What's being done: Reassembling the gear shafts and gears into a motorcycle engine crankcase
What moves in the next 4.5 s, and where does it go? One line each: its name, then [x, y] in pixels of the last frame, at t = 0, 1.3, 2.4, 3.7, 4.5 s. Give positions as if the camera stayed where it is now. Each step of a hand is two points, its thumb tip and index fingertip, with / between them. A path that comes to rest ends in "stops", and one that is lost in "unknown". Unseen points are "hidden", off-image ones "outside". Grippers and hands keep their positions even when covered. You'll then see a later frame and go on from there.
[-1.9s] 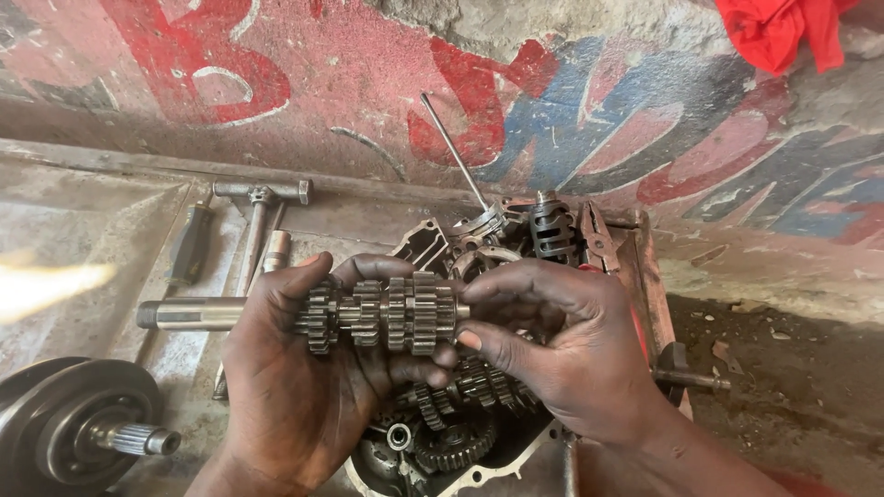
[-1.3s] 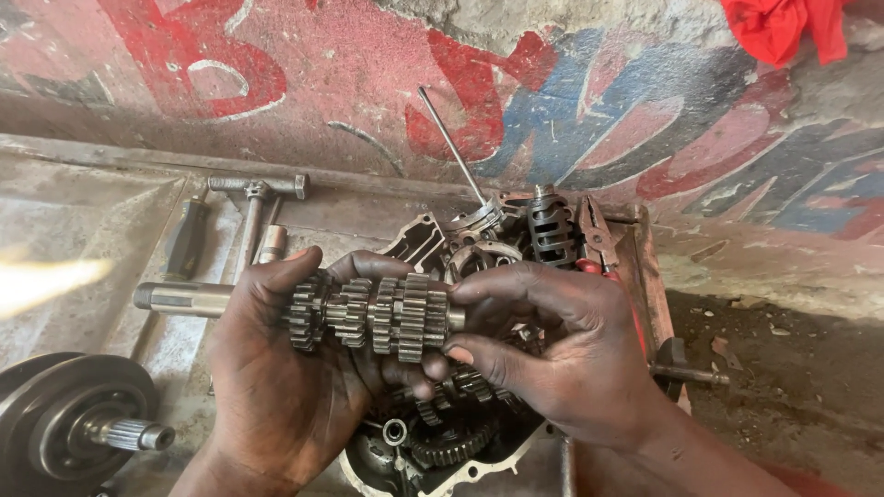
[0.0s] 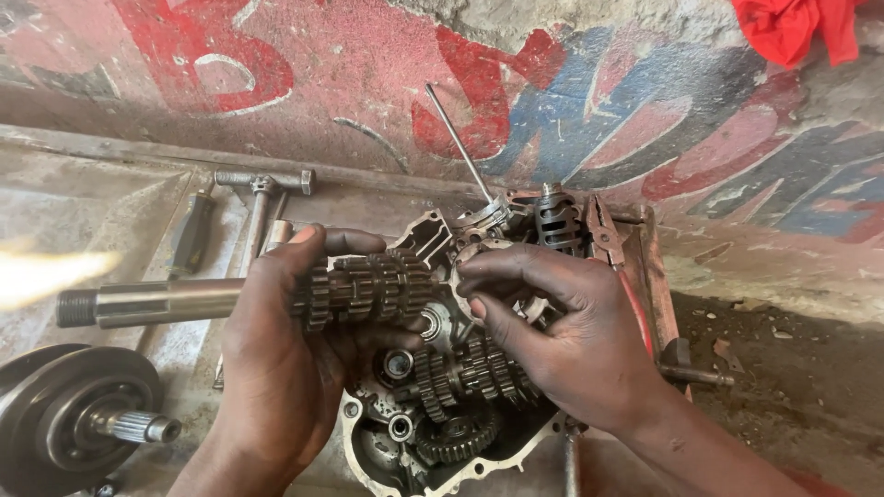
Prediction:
long splined gear shaft: [318, 297] [453, 260] [509, 251] [481, 256] [456, 276]
left hand: [304, 239]/[381, 249] [443, 271]/[455, 242] [356, 297]/[426, 242] [393, 324]/[407, 237] [379, 311]/[389, 237]
right hand: [471, 305]/[463, 270] [423, 308]/[433, 303] [469, 300]/[457, 232] [428, 299]/[444, 235] [434, 281]/[427, 263]

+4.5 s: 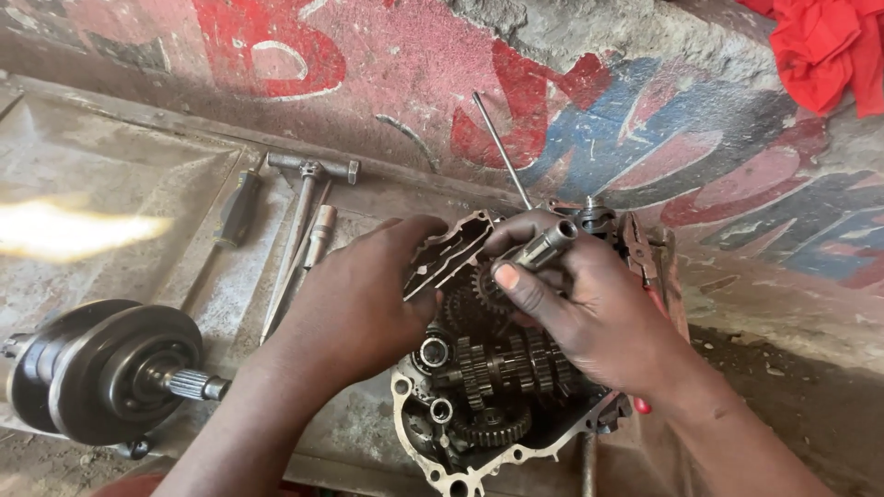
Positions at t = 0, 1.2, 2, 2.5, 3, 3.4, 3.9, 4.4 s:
long splined gear shaft: [514, 271] [487, 280] stops
left hand: [431, 298]/[442, 231] [437, 292]/[444, 245] [464, 266]/[470, 295] [478, 234]/[473, 236] [473, 234]/[444, 248] [468, 241]/[456, 246] [465, 253]/[474, 251] [453, 262]/[487, 254]
right hand: [497, 272]/[484, 256] [463, 292]/[478, 272] [456, 283]/[470, 305] [461, 296]/[471, 300] [460, 292]/[503, 327] [460, 295]/[485, 310] [473, 267]/[500, 294] [499, 245]/[525, 287]

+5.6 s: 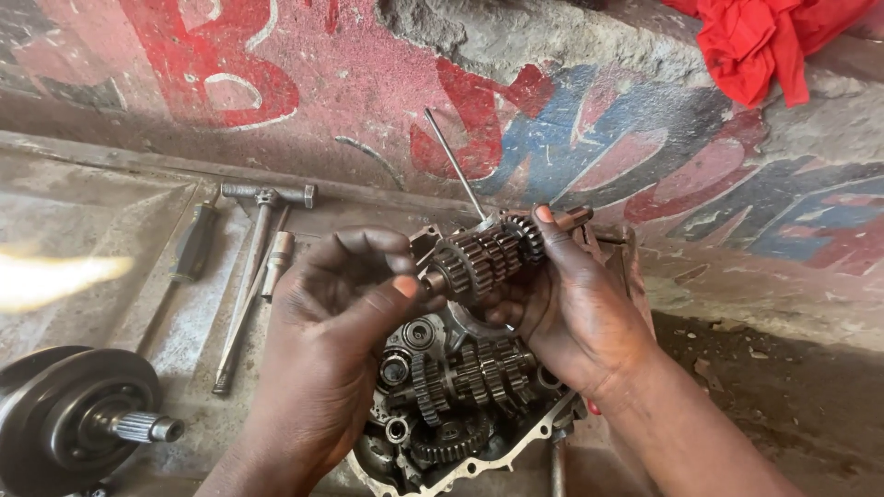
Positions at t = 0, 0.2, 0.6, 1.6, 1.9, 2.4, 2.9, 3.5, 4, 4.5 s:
long splined gear shaft: [507, 248] [514, 251] [524, 251] [577, 227] [592, 218] [585, 228] [557, 247] stops
short gear cluster shaft: [468, 376] [468, 376] [468, 376] [504, 374] [482, 358] [424, 331] [402, 350] [401, 350] [413, 359] [412, 360]
left hand: [416, 281]/[397, 246] [443, 297]/[431, 271] [480, 328]/[471, 300] [528, 405]/[486, 358] [512, 401]/[485, 330] [464, 363]/[427, 309] [443, 371]/[423, 312] [437, 339]/[422, 311] [448, 341]/[448, 311] [438, 357]/[431, 325]
right hand: [539, 213]/[499, 231] [550, 211]/[514, 226] [559, 200]/[502, 218] [581, 214]/[577, 215] [602, 212]/[595, 201] [587, 219]/[579, 208] [551, 239]/[542, 222] [544, 244]/[536, 234] [536, 249]/[517, 237] [541, 251]/[523, 240]

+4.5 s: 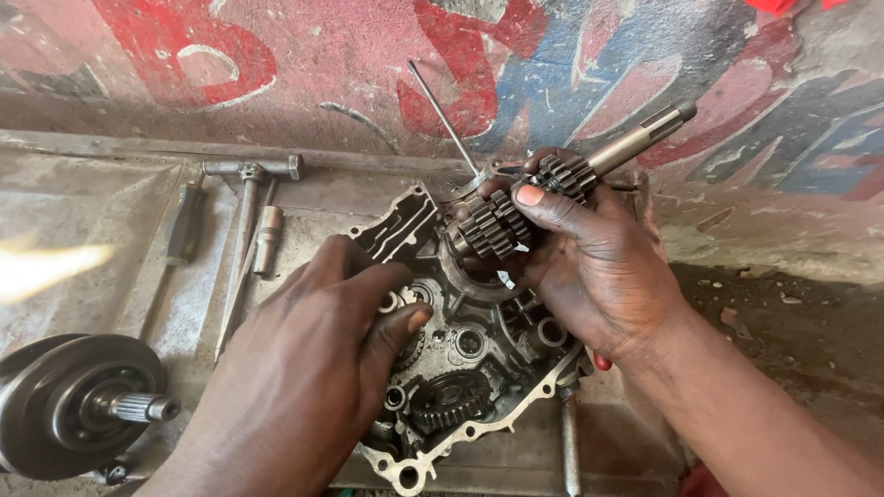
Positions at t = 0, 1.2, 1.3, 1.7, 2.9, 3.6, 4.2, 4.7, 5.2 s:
long splined gear shaft: [544, 195] [475, 208] [475, 206] [474, 208] [429, 232] [445, 235] [445, 223] [437, 219] [345, 181]
left hand: [420, 319]/[414, 287] [420, 243]/[408, 207] [424, 249]/[422, 233] [437, 245]/[447, 194] [435, 240]/[412, 230] [449, 262]/[443, 196] [421, 202]/[428, 143] [463, 232]/[472, 187] [351, 167]/[348, 163]
right hand: [523, 195]/[505, 186] [434, 237]/[438, 201] [434, 235]/[433, 194] [446, 204]/[418, 175] [437, 177]/[409, 199] [475, 163]/[414, 175] [546, 149]/[451, 157] [531, 140]/[460, 159] [516, 171]/[473, 168]

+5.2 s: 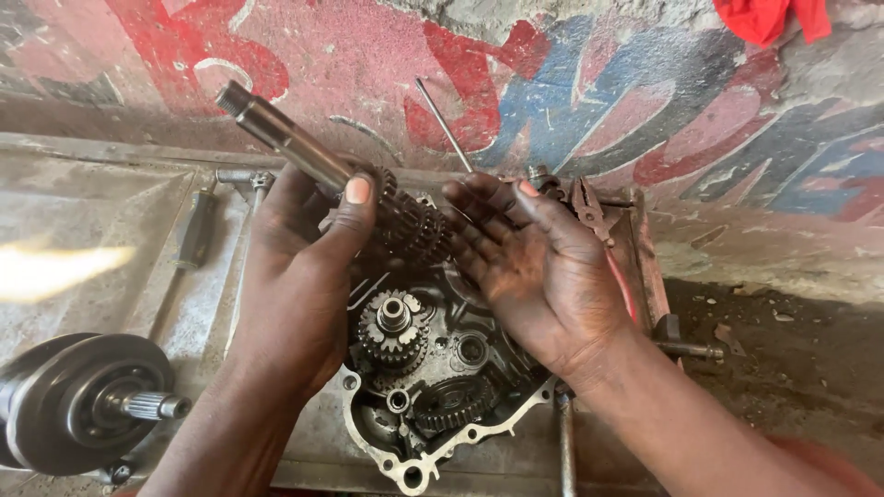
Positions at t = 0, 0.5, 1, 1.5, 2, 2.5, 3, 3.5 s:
long splined gear shaft: [362, 196] [375, 204] [387, 198] [381, 204] [363, 204] [351, 209] [334, 218] [337, 215]
left hand: [368, 183]/[365, 180] [368, 193]/[369, 172] [370, 197]/[361, 184] [367, 199]/[369, 190] [347, 198]/[370, 193] [324, 194]/[329, 198] [307, 172]/[325, 217] [308, 183]/[320, 182]
right hand: [521, 190]/[480, 186] [497, 229]/[515, 187] [521, 209]/[544, 169] [508, 212]/[527, 180] [494, 218]/[496, 193] [461, 262]/[465, 214] [433, 288]/[439, 236] [454, 263]/[465, 237]

